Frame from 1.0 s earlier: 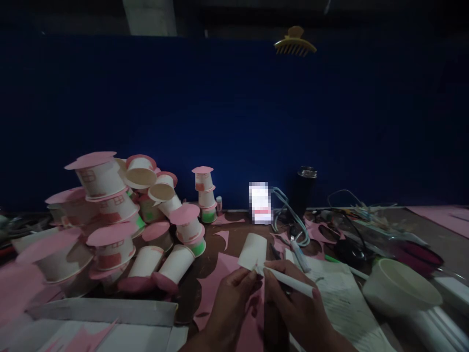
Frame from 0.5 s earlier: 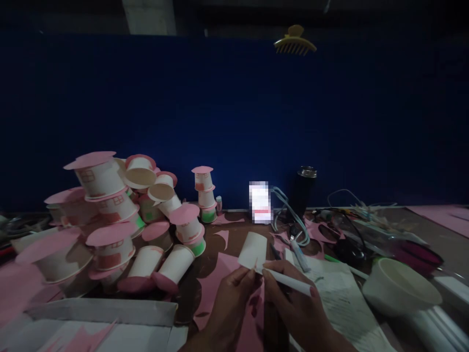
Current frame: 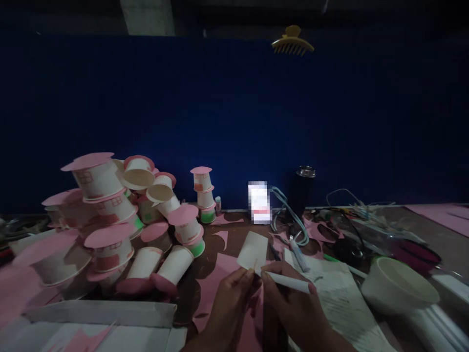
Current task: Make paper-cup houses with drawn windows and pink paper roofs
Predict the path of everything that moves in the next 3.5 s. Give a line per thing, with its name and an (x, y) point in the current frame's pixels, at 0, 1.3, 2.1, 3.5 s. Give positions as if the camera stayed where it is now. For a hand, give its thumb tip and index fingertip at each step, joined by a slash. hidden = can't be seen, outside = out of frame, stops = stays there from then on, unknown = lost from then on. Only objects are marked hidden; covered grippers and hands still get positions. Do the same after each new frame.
left hand: (254, 268)/(262, 281) (250, 264)/(259, 273) (253, 266)/(257, 266) (244, 265)/(249, 264)
right hand: (265, 273)/(263, 277) (269, 270)/(266, 266) stops

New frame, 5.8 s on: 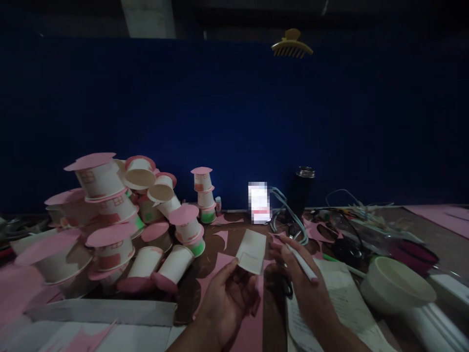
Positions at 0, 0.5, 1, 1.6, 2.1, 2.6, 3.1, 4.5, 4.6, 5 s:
white paper cup: (251, 251) (264, 260) (250, 253) (250, 253) (251, 253) (251, 254) (251, 253) (249, 253) (247, 251) (248, 249)
white marker with pink end: (300, 262) (299, 268) (297, 274) (290, 278) (290, 278) (290, 278) (290, 278) (285, 281) (289, 280) (294, 260)
left hand: (239, 261)/(242, 258) (257, 274)/(261, 269) (246, 266)/(248, 268) (247, 266)/(249, 267) (248, 266)/(252, 268) (248, 266)/(252, 268) (247, 267)/(251, 268) (247, 266)/(249, 266) (246, 264)/(247, 263) (250, 266)/(249, 262)

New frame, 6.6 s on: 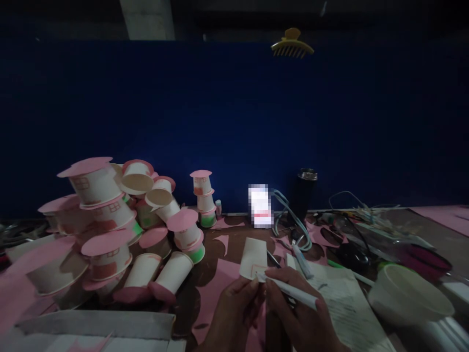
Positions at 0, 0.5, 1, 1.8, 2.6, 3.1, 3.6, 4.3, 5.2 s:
left hand: (260, 281)/(261, 284) (264, 284)/(267, 283) (261, 283)/(263, 292) (261, 282)/(263, 295) (261, 281)/(263, 293) (262, 284)/(263, 297) (265, 284)/(266, 299) (264, 284)/(266, 298) (260, 282)/(262, 294)

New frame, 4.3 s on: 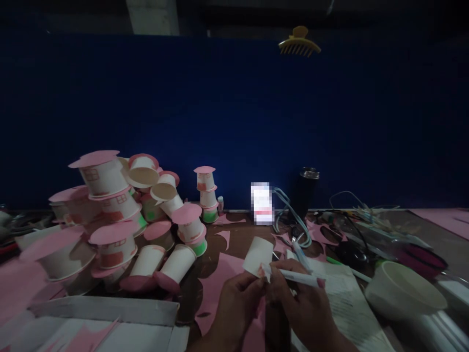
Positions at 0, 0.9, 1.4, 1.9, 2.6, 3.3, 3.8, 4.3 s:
left hand: (265, 276)/(266, 290) (261, 274)/(262, 285) (262, 274)/(262, 285) (260, 273)/(261, 285) (258, 271)/(261, 282) (259, 272)/(262, 282) (258, 271)/(261, 280) (257, 270)/(260, 277)

